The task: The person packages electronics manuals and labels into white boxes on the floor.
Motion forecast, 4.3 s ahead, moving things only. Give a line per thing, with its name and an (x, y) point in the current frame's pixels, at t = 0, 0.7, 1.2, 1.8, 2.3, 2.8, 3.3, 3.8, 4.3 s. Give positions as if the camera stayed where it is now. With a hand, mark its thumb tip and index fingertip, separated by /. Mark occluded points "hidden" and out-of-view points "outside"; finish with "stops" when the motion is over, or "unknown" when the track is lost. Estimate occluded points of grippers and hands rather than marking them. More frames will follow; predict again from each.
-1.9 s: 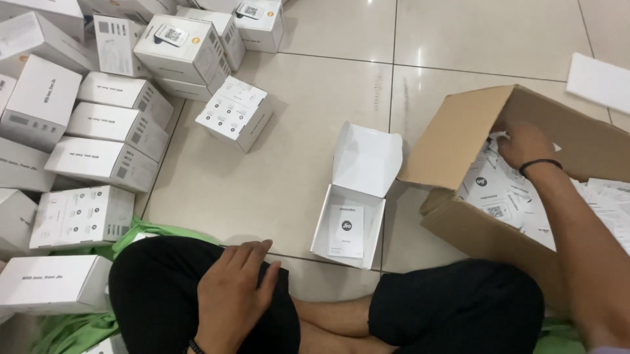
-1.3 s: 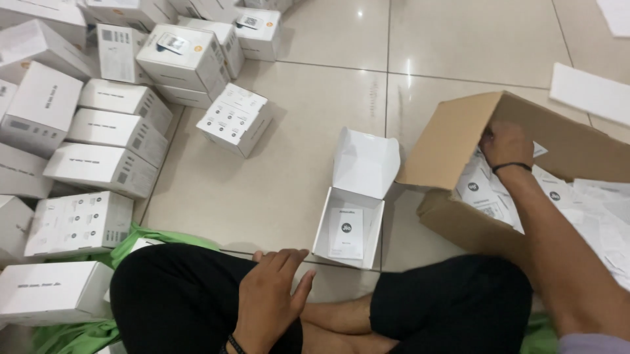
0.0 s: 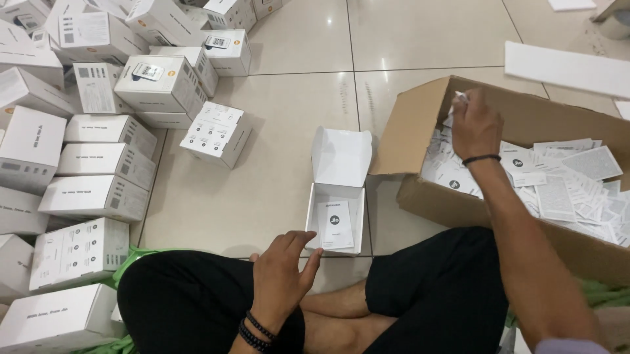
slotted white cardboard insert: hidden outside (357, 247) (348, 221) (327, 213) (283, 251) stops
slotted white cardboard insert: hidden hidden (353, 240) (274, 215) (238, 197) (246, 207) stops
small white label: (458, 102) (356, 269) hidden hidden hidden hidden hidden hidden hidden
left hand: (318, 249)/(311, 235) outside (317, 214)/(326, 202) (252, 208)/(251, 210) (209, 194)/(208, 189) (154, 263)/(133, 242) outside outside outside
right hand: (456, 95)/(462, 102) outside/(547, 350) (372, 234)/(386, 210) (367, 216)/(379, 196) (344, 205)/(348, 188) (266, 222)/(269, 218) outside outside outside

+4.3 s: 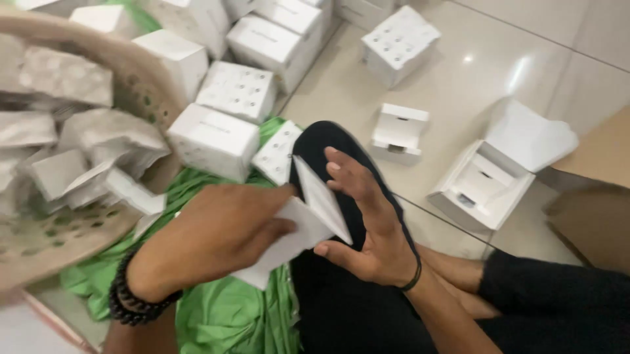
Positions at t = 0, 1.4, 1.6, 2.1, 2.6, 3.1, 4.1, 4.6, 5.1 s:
white product box: (484, 183) (482, 179) (479, 178) (487, 162) (493, 196) (565, 78) hidden hidden hidden
white product box: (400, 45) (400, 45) (400, 45) (400, 45) (400, 45) (400, 45) (481, 124) (485, 145) (488, 148)
white cardboard cover insert with flaps: (297, 224) (474, 185) (475, 182) (480, 170) hidden hidden hidden hidden hidden
left hand: (281, 216)/(272, 200) (445, 193)/(466, 150) (458, 194)/(474, 131) (490, 74)/(497, 89) (482, 150)/(481, 153) (403, 122)/(405, 98) (473, 156)/(467, 94) (484, 154)/(459, 124) (466, 171)/(455, 163)
right hand: (317, 237)/(326, 170) (480, 198)/(522, 178) (470, 202)/(519, 176) (597, 150)/(555, 132) (557, 184)/(528, 167) (534, 112)/(524, 84) (483, 152)/(520, 98) (538, 138)/(532, 133) outside

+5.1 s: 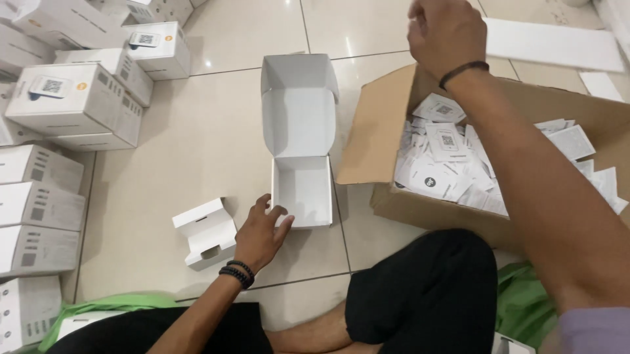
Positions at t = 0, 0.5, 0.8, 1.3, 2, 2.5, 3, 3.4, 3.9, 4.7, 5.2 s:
white product box: (301, 182) (318, 190) stops
slotted white cardboard insert: (206, 233) (206, 233) (206, 233) (206, 233) (244, 200) (315, 192) (295, 206) (250, 242) (122, 344) hidden hidden
white cardboard cover insert with flaps: hidden hidden hidden hidden hidden hidden outside outside outside (243, 196) (296, 204)
white cardboard cover insert with flaps: hidden hidden hidden hidden hidden hidden hidden outside outside (34, 267) (134, 189)
Jio paper manuals: hidden (452, 126) (404, 143) (315, 194) (297, 198) hidden hidden hidden hidden hidden hidden
left hand: (292, 220)/(284, 213) (379, 178)/(373, 163) (392, 154)/(398, 152) (273, 176)/(292, 189) (225, 195)/(220, 183) (313, 172)/(311, 161) (303, 182)/(305, 165) outside outside (4, 289)/outside (306, 211)/(292, 173)
right hand: (412, 24)/(415, 17) (462, 128)/(456, 121) (406, 188)/(407, 177) (341, 194)/(338, 176) (300, 197)/(302, 182) (333, 216)/(333, 208) (313, 221)/(311, 215) outside outside (258, 215)/(292, 171) (355, 187)/(361, 165)

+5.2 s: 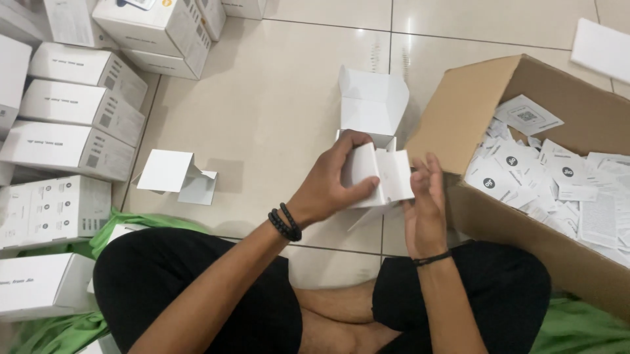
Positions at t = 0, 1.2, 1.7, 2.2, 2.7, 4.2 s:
white product box: (370, 138) (370, 138) (370, 167) (345, 179) (353, 159) hidden
white product box: (54, 210) (54, 210) (54, 210) (54, 210) (54, 210) (77, 213)
white cardboard cover insert with flaps: (379, 177) (390, 156) (380, 167) (359, 155) (359, 155) hidden
left hand: (377, 186)/(369, 145) (365, 187)/(349, 133) (351, 194)/(356, 155) (328, 91)/(308, 95) (303, 86)/(325, 97) (61, 208)/(45, 233)
right hand: (423, 175)/(429, 155) (405, 186)/(412, 150) (377, 208)/(401, 169) (402, 114)/(372, 119) (440, 96)/(399, 96) (173, 223)/(165, 202)

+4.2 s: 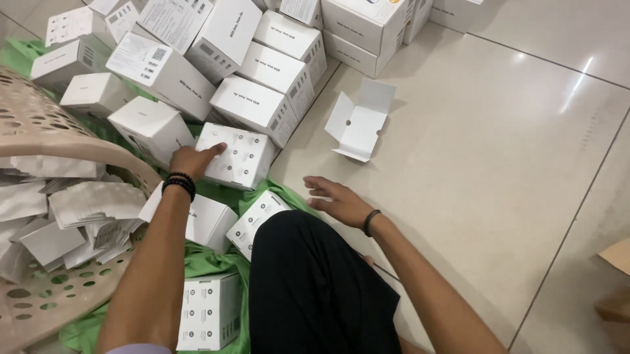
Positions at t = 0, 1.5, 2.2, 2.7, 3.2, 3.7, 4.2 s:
white product box: (234, 155) (579, 282) (552, 199) (588, 286) (507, 243) (519, 256) (540, 270)
Jio paper manuals: hidden outside outside outside (520, 268) (516, 272) (516, 272)
left hand: (227, 148)/(206, 161) (602, 268)/(626, 263) (555, 212)/(569, 169) (623, 325)/(626, 274) (463, 240)/(455, 199) (465, 262)/(461, 212) (444, 212)/(439, 191)
right hand: (309, 202)/(306, 179) (524, 307)/(553, 283) outside outside (518, 296)/(521, 274) outside outside

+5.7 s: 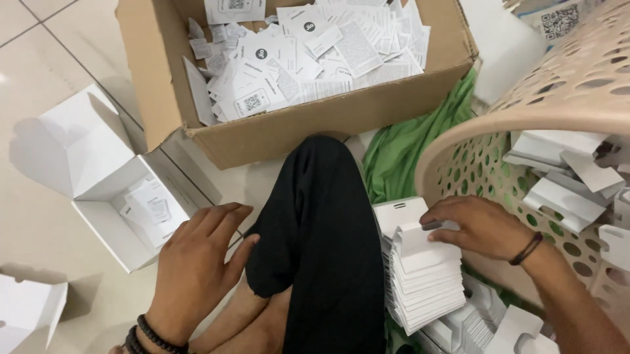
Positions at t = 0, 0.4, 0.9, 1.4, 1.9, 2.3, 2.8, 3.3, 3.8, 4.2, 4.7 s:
white cardboard cover insert with flaps: (28, 315) (28, 315) (28, 315) (28, 315) (28, 315) (28, 315) (28, 315) (1, 307) (128, 214) (148, 202) (155, 204)
slotted white cardboard insert: (413, 231) (278, 214) (215, 276) (193, 277) (205, 266) (221, 266) (192, 191) (123, 227) hidden hidden hidden
slotted white cardboard insert: hidden (280, 216) (212, 280) (190, 281) (200, 271) (214, 274) (204, 290) (192, 292) stops
left hand: (252, 236)/(245, 209) (156, 259)/(159, 231) (189, 280)/(180, 258) (161, 276)/(194, 268) (160, 278)/(194, 264) (179, 278)/(197, 272) (168, 283)/(175, 280) (48, 314)/(41, 311) (5, 267)/outside (36, 275)/(64, 217) (54, 277)/(80, 221)
right hand: (428, 239)/(423, 222) (320, 268)/(301, 248) (213, 265)/(197, 234) (188, 251)/(167, 233) (188, 246)/(169, 230) (197, 254)/(179, 230) (178, 171)/(172, 146) (115, 215)/(93, 198) (120, 224)/(125, 185) (150, 200)/(154, 172) (160, 205)/(161, 170)

